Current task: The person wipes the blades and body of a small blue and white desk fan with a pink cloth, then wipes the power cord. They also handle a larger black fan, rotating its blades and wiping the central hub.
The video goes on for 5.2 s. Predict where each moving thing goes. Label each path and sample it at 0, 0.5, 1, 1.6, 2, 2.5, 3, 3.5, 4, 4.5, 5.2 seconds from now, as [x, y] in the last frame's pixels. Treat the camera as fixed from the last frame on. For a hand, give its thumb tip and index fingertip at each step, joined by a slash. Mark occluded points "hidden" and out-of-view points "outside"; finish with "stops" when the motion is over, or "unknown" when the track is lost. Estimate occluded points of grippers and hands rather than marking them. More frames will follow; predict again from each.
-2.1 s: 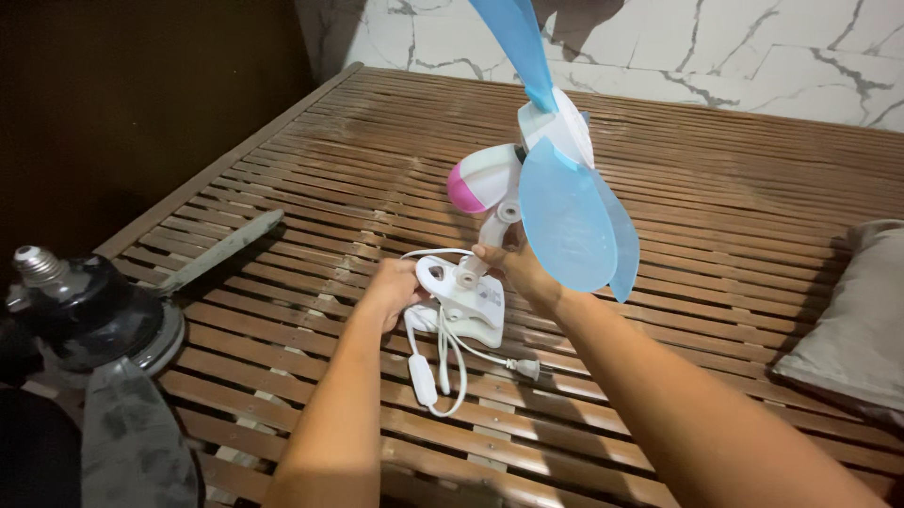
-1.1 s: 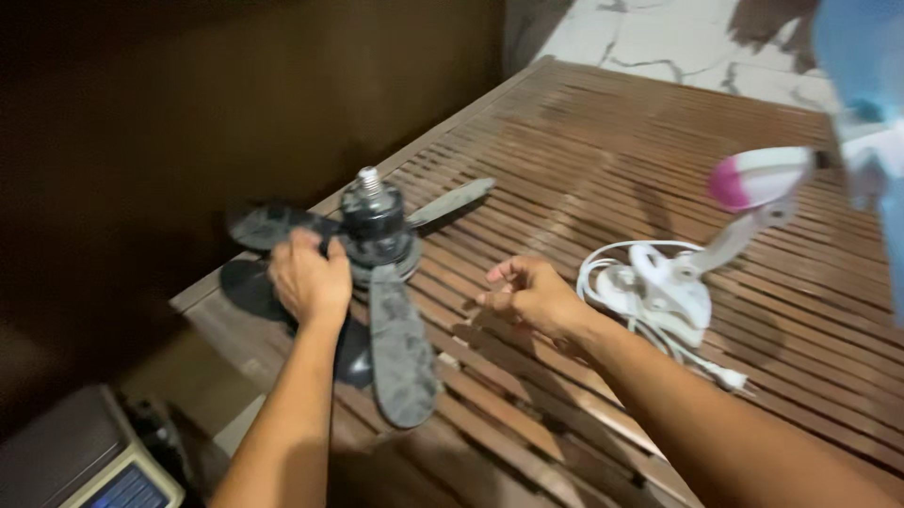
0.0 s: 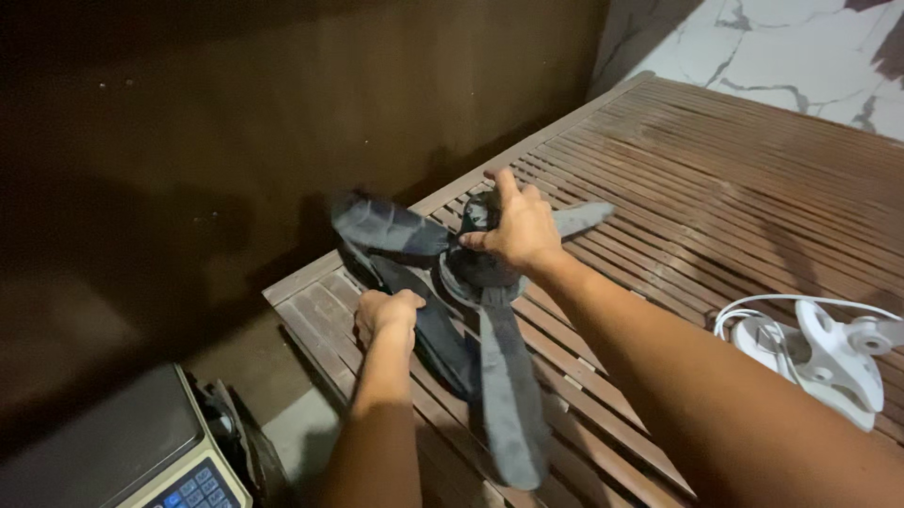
black bulb-socket fan: [483, 260] [489, 258] [524, 248] outside outside outside outside outside outside outside outside
stack of loose black fan blades: [421, 319] [394, 298] [392, 274] [554, 307] outside outside outside outside outside outside outside
left hand: [420, 303]/[396, 310] [405, 302]/[378, 299] [402, 263]/[376, 245] [649, 310]/[608, 267] outside outside outside outside outside outside outside/[814, 501]
right hand: [465, 249]/[490, 170] [473, 248]/[521, 149] [505, 232]/[580, 108] outside outside outside outside outside outside outside outside

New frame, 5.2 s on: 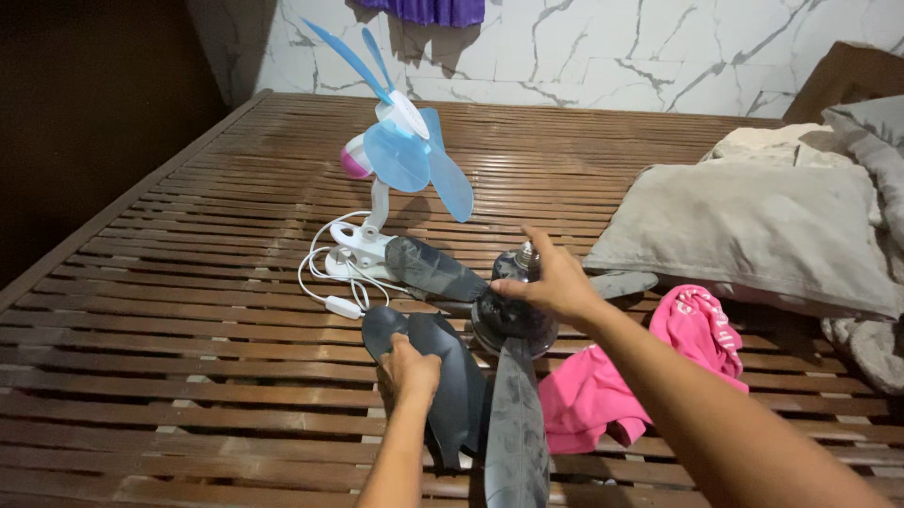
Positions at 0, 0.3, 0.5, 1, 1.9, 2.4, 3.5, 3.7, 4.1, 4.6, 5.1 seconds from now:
black bulb-socket fan: [514, 302] [517, 303] [516, 300] [588, 303] [677, 289] [652, 305] [655, 306] [656, 307] [662, 304] [653, 312] [660, 310]
stack of loose black fan blades: [441, 381] [414, 388] [415, 382] [409, 409] stops
left hand: [433, 361]/[403, 341] [404, 361]/[371, 337] [399, 353]/[376, 332] [538, 339]/[507, 289] [702, 330]/[588, 198] [651, 320]/[570, 218] [667, 290]/[601, 210] [675, 296]/[603, 206] [688, 293]/[610, 203] [671, 297]/[606, 215] [673, 289]/[614, 215]
right hand: [498, 288]/[527, 228] [493, 289]/[535, 234] [504, 280]/[544, 237] [632, 256]/[638, 216] [838, 243]/[745, 236] [764, 305]/[713, 253] [759, 305]/[701, 274] [750, 313]/[694, 280] [758, 310]/[706, 273] [749, 325]/[705, 278] [741, 367]/[727, 266]

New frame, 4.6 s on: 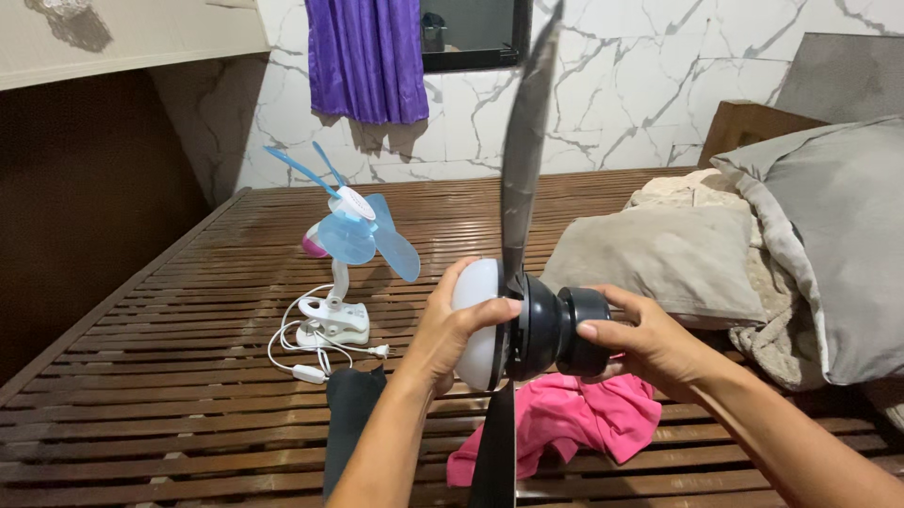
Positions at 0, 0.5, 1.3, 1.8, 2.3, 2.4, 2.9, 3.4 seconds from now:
black bulb-socket fan: [531, 327] [533, 324] [523, 329] [514, 332] [516, 329] [510, 333] [506, 339] [514, 337]
left hand: [510, 308]/[484, 259] [509, 303]/[488, 258] [487, 306]/[485, 268] [472, 300]/[496, 298] [478, 300]/[488, 277] [470, 298]/[495, 293] [462, 304]/[491, 309] [471, 312]/[482, 287]
right hand: [587, 327]/[570, 299] [584, 357]/[576, 287] [581, 311]/[562, 297] [570, 370]/[559, 274] [566, 366]/[554, 288] [565, 379]/[546, 291] [563, 340]/[549, 293] [566, 338]/[550, 289]

